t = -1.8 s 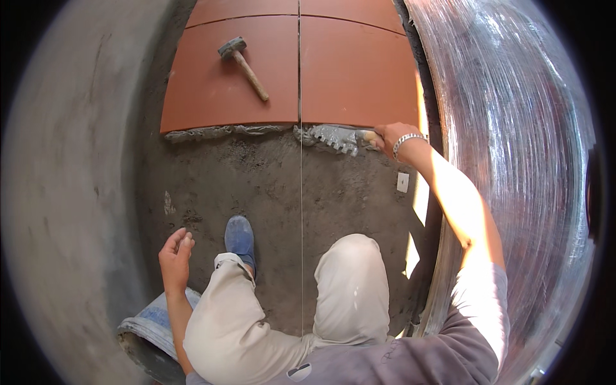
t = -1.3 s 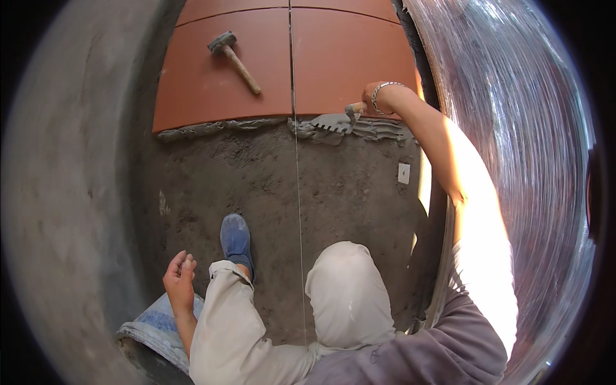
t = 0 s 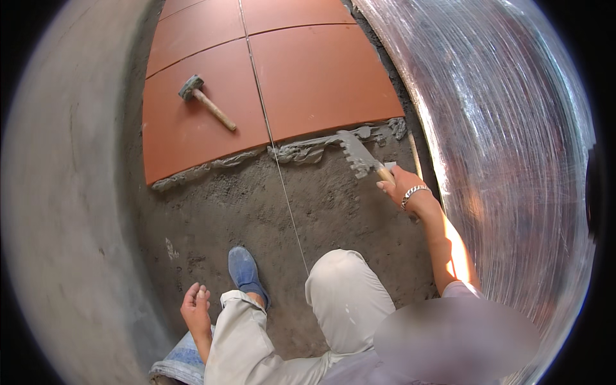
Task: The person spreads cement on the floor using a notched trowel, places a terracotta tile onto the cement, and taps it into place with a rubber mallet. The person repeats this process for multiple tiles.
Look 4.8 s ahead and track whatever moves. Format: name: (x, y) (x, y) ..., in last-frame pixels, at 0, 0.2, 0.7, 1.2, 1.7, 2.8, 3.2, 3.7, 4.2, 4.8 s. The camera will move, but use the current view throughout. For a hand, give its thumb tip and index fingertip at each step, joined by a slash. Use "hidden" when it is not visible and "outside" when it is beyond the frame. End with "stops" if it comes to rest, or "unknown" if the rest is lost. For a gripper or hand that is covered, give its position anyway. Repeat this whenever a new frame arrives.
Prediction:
notched trowel with wooden handle: (362, 158) (326, 157) (340, 140) (334, 163) (334, 170) (391, 160) (410, 161) (411, 159) (387, 155) (371, 160)
left hand: (201, 290)/(197, 284) (203, 288)/(199, 282) (202, 295)/(198, 291) (206, 297)/(201, 292) (206, 297)/(201, 291) (210, 291)/(207, 285) (207, 295)/(202, 289) (208, 301)/(204, 295) (213, 298)/(209, 291) (214, 295)/(210, 290)
right hand: (384, 180)/(393, 179) (352, 166)/(363, 162) (358, 169)/(363, 160) (359, 177)/(360, 171) (349, 201)/(356, 194) (379, 176)/(384, 181) (406, 173)/(410, 174) (405, 167)/(404, 170) (394, 180)/(395, 178) (361, 191)/(370, 194)

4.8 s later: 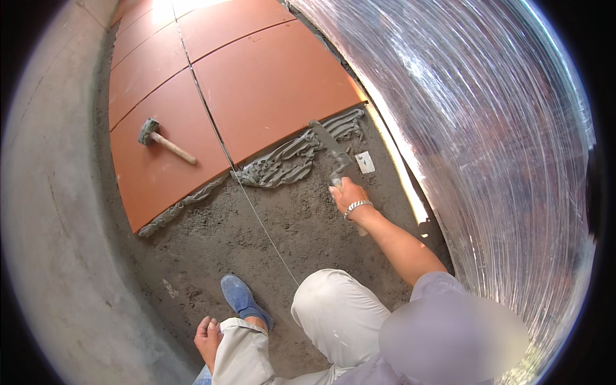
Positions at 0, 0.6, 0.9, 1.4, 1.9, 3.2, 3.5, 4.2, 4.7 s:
notched trowel with wooden handle: (336, 154) (369, 138) (380, 139) (383, 137) (351, 151) (333, 150) (280, 143) (196, 384) (221, 366)
white and blue cement bucket: (203, 377) (203, 377) (203, 377) (203, 377) (203, 377) outside outside outside outside
left hand: (212, 323)/(209, 317) (210, 320)/(207, 315) (209, 321)/(206, 316) (211, 324)/(209, 319) (209, 324)/(205, 319) outside outside outside outside
right hand: (332, 188)/(344, 189) (359, 155)/(367, 161) (367, 155)/(376, 156) (372, 157)/(382, 156) (354, 183)/(363, 179) (343, 170)/(348, 161) (308, 178)/(311, 161) (201, 382)/(194, 376) (228, 357)/(219, 353)

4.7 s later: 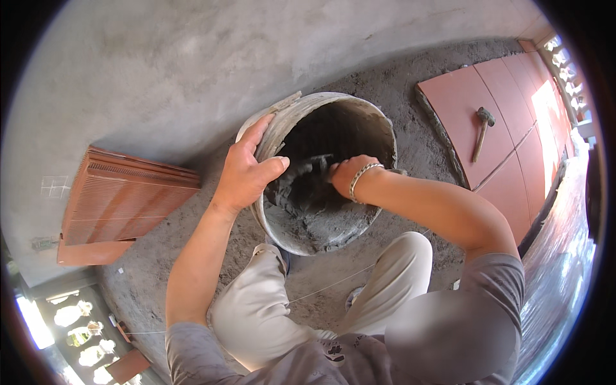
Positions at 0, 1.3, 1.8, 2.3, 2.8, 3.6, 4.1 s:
notched trowel with wooden handle: (318, 167) (326, 198) (299, 197) (391, 193) (458, 256) (318, 193) (341, 147)
white and blue cement bucket: (320, 173) (323, 176) (337, 177) (388, 177) (373, 166) (350, 171) (344, 175)
left hand: (283, 159)/(273, 119) (313, 181)/(304, 131) (309, 166)/(302, 123) (307, 111)/(310, 87) (291, 101)/(296, 83) (340, 149)/(331, 110) (337, 152)/(330, 114)
right hand: (347, 183)/(339, 168) (341, 196)/(344, 196) (312, 215)/(315, 209) (406, 228)/(412, 225) (454, 277)/(459, 277) (332, 187)/(334, 183) (339, 155)/(345, 151)

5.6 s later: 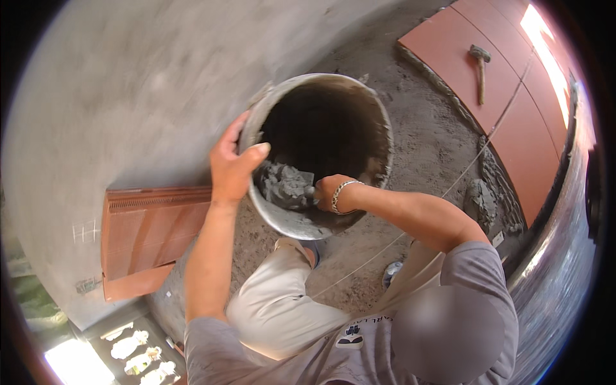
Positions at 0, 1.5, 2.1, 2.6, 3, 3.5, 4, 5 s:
notched trowel with wooden handle: (296, 189) (490, 236) (486, 231) (492, 202) (441, 236) (460, 247) (478, 265) (479, 176)
white and blue cement bucket: (318, 154) (265, 157) stops
left hand: (264, 146)/(253, 114) (193, 49)/(185, 34) (232, 67)/(229, 51) (239, 71)/(244, 50) (249, 82)/(253, 64) (277, 73)/(278, 60) (266, 80)/(272, 69) (241, 116)/(243, 99)
right hand: (323, 204)/(324, 197) (476, 236)/(472, 245) (469, 244)/(469, 252) (480, 221)/(483, 225) (437, 262)/(443, 262) (441, 258)/(439, 267) (468, 266)/(464, 273) (461, 191)/(461, 195)

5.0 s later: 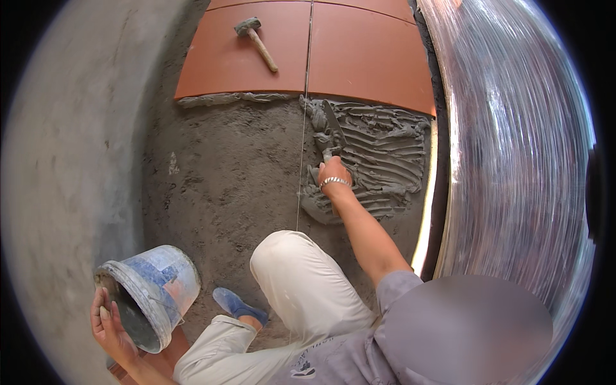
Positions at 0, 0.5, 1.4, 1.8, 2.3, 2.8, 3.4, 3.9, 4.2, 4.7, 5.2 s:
notched trowel with wooden handle: (333, 133) (345, 118) (351, 225) (340, 194) (356, 234) (388, 241) (355, 186) (391, 138) (417, 140) (416, 141) (411, 149)
left hand: (99, 309)/(97, 292) (101, 321)/(100, 306) (180, 197)/(186, 162) (265, 160)/(269, 142) (373, 186)/(373, 171) (372, 175)/(371, 162) (342, 164)/(342, 149) (273, 163)/(276, 146) (249, 171)/(251, 151) (246, 181)/(249, 161) (281, 166)/(284, 149)
right hand: (326, 166)/(333, 166) (366, 139)/(366, 138) (378, 238)/(378, 235) (363, 211)/(364, 209) (340, 265)/(351, 267) (376, 251)/(380, 260) (340, 200)/(347, 203) (373, 154)/(376, 158) (396, 147)/(395, 150) (404, 144)/(405, 150) (387, 144)/(379, 148)

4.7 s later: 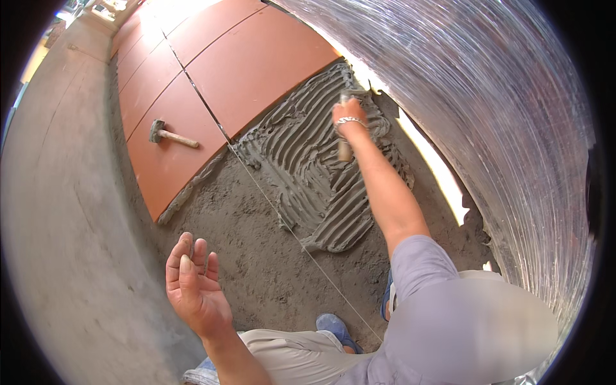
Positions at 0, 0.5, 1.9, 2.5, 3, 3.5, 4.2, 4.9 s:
notched trowel with wooden handle: (346, 90) (352, 100) (413, 177) (410, 168) (438, 182) (431, 222) (352, 202) (369, 234)
left hand: (182, 261)/(180, 243) (203, 229)/(203, 213) (290, 177)/(291, 165) (304, 176)/(306, 162) (294, 177)/(293, 163) (304, 171)/(307, 156) (258, 185)/(264, 170) (198, 191)/(207, 177)
right hand: (338, 103)/(347, 107) (328, 116)/(326, 125) (392, 193)/(395, 202) (388, 173)/(385, 183) (418, 202)/(426, 205) (432, 236)/(436, 231) (381, 216)/(381, 211) (404, 247)/(404, 240)

